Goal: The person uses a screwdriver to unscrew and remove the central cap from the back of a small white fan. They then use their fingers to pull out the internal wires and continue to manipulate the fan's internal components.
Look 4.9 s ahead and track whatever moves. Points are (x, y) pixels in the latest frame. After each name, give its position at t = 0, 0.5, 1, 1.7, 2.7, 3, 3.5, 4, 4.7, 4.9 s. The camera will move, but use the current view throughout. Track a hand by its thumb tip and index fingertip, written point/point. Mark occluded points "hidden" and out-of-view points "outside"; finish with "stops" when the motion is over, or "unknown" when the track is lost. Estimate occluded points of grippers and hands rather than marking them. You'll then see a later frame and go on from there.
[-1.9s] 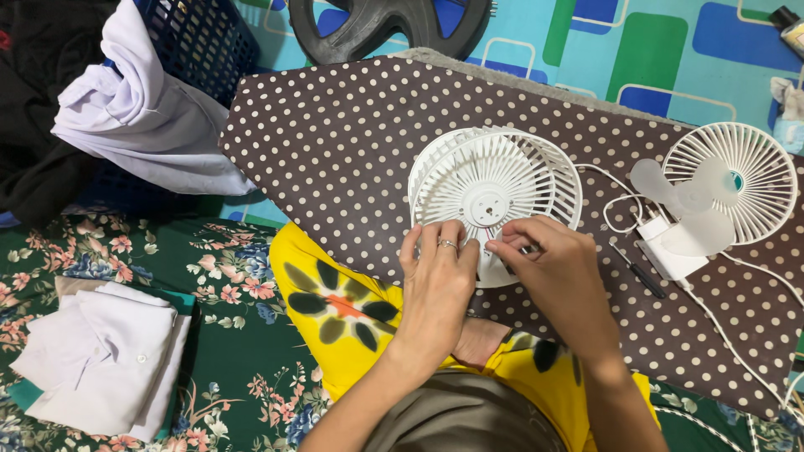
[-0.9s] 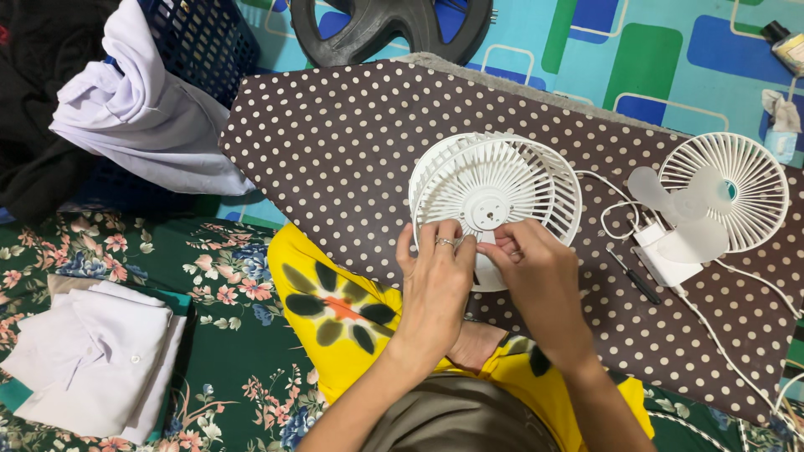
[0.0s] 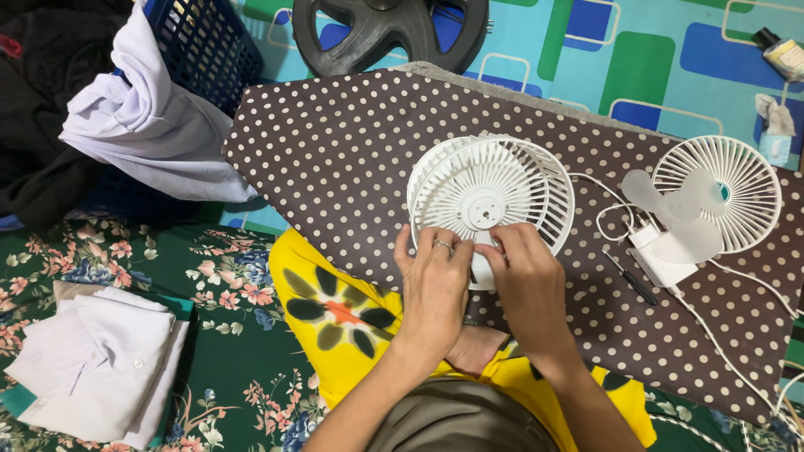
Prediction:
white fan body with rear grille: (489, 210) (489, 208) (498, 210) (497, 214) (500, 211) (500, 210) (500, 208) (500, 213) (514, 215) (516, 215)
left hand: (457, 275)/(471, 246) (475, 253)/(412, 203) (484, 237)/(421, 173) (479, 244)/(420, 173) (466, 242)/(412, 170) (462, 241)/(412, 171) (457, 243)/(414, 170) (460, 245)/(420, 177) (476, 234)/(448, 171) (488, 227)/(451, 169)
right hand: (483, 246)/(492, 234) (518, 256)/(594, 208) (490, 256)/(538, 218) (501, 256)/(544, 219) (482, 256)/(503, 244) (483, 254)/(503, 242) (483, 251)/(501, 247) (487, 248)/(506, 250) (520, 241)/(527, 234) (522, 241)/(529, 233)

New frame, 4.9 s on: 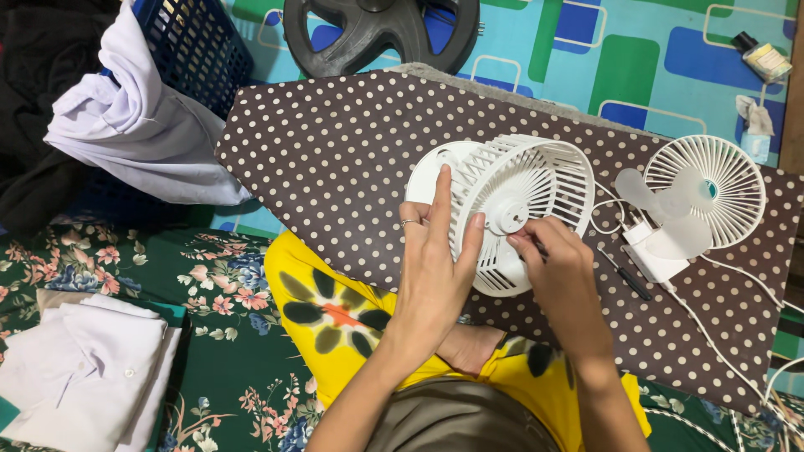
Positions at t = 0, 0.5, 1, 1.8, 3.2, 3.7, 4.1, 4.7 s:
white fan body with rear grille: (506, 213) (500, 216) (484, 214) (487, 215) (486, 217) (491, 211) stops
left hand: (478, 225)/(441, 168) (453, 224)/(424, 176) (463, 244)/(398, 177) (472, 249)/(442, 192) (476, 254)/(435, 183) (477, 251)/(439, 176) (469, 249)/(437, 176) (468, 248)/(440, 175)
right hand: (512, 239)/(519, 231) (544, 243)/(581, 215) (485, 259)/(527, 222) (490, 255)/(528, 226) (610, 249)/(602, 228) (561, 268)/(567, 257) (487, 255)/(497, 246) (480, 254)/(494, 246)

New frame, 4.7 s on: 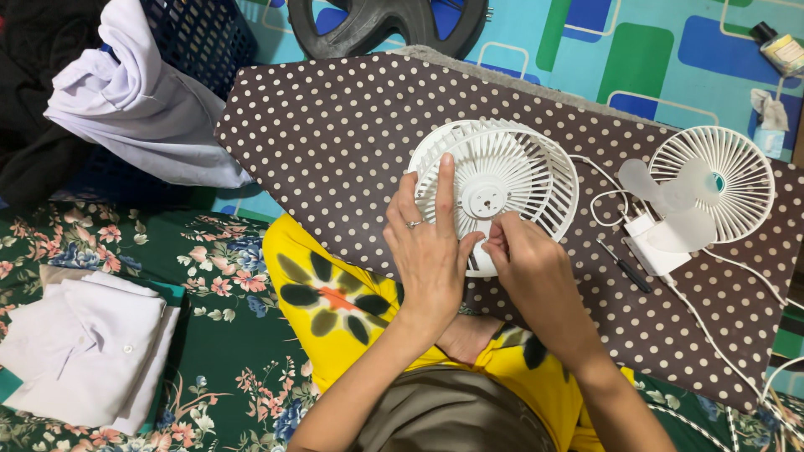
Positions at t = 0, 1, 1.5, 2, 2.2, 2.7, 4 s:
small black-handled screwdriver: (624, 266) (624, 266) (624, 266) (624, 266) (619, 261) (611, 259) (521, 264)
right hand: (485, 243)/(499, 236) (486, 248)/(493, 246) (498, 257)/(510, 236) (617, 271)/(633, 254) (621, 272)/(629, 258) (617, 268)/(619, 256) (524, 281)/(538, 276)

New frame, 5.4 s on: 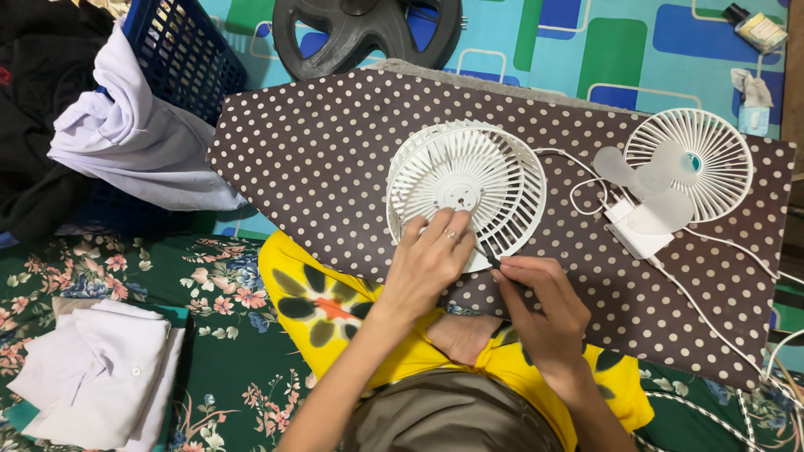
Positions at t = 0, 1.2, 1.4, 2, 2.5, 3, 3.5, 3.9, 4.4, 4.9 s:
right hand: (499, 272)/(507, 266) (494, 279)/(500, 273) (494, 279)/(500, 273) (491, 285)/(489, 267) (478, 275)/(481, 259) (485, 277)/(486, 266) (495, 266)/(503, 253) (494, 264)/(502, 250) (496, 267)/(499, 254) (497, 272)/(489, 260)

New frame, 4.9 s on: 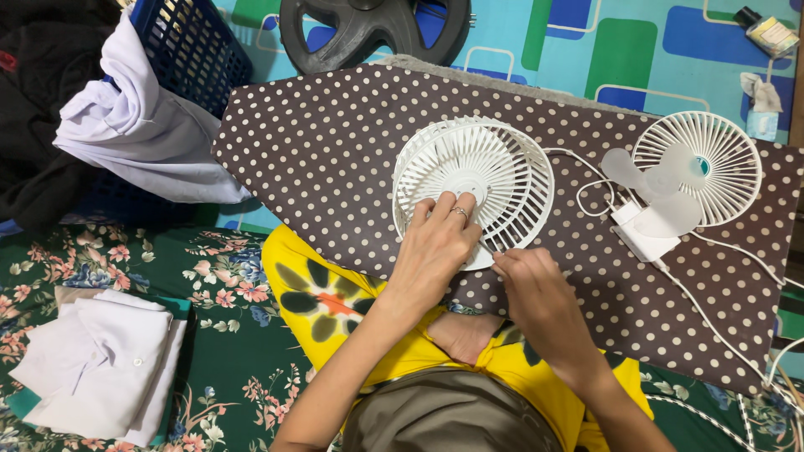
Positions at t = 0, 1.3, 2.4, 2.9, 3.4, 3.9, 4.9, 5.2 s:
small black-handled screwdriver: (491, 252) (483, 259) (483, 269) (487, 269) (483, 262) (480, 259) (485, 255) (492, 257)
left hand: (466, 245)/(467, 236) (466, 245)/(467, 235) (464, 254)/(472, 232) (472, 267)/(476, 252) (471, 270)/(480, 245) (442, 212)/(401, 157) (442, 218)/(399, 160) (442, 219)/(400, 160)
right hand: (506, 272)/(498, 260) (481, 271)/(490, 258) (475, 278)/(495, 280) (478, 268)/(504, 288) (495, 298)/(485, 268) (478, 279)/(490, 262) (485, 280)/(496, 265) (482, 258)/(513, 274)

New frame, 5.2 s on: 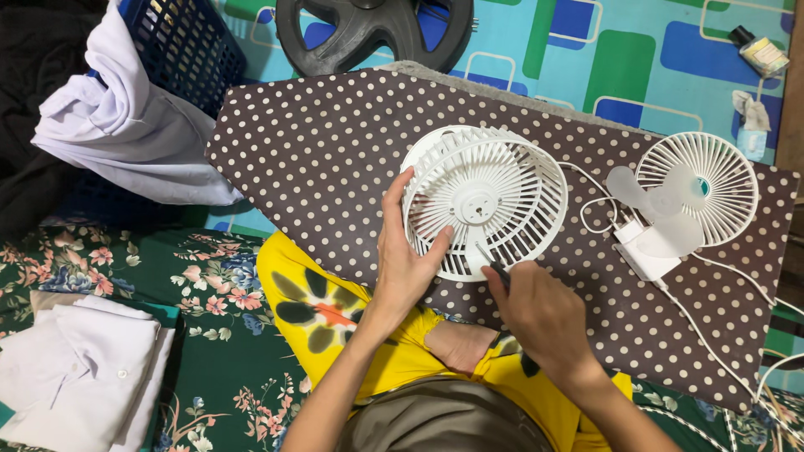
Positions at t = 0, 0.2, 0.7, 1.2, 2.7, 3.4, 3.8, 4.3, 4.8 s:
right hand: (487, 269)/(519, 286) (483, 275)/(514, 288) (498, 271)/(520, 293) (505, 296)/(499, 265) (512, 297)/(501, 266) (514, 288)/(523, 277) (510, 286)/(518, 275) (507, 285)/(515, 274) (507, 307)/(489, 271)

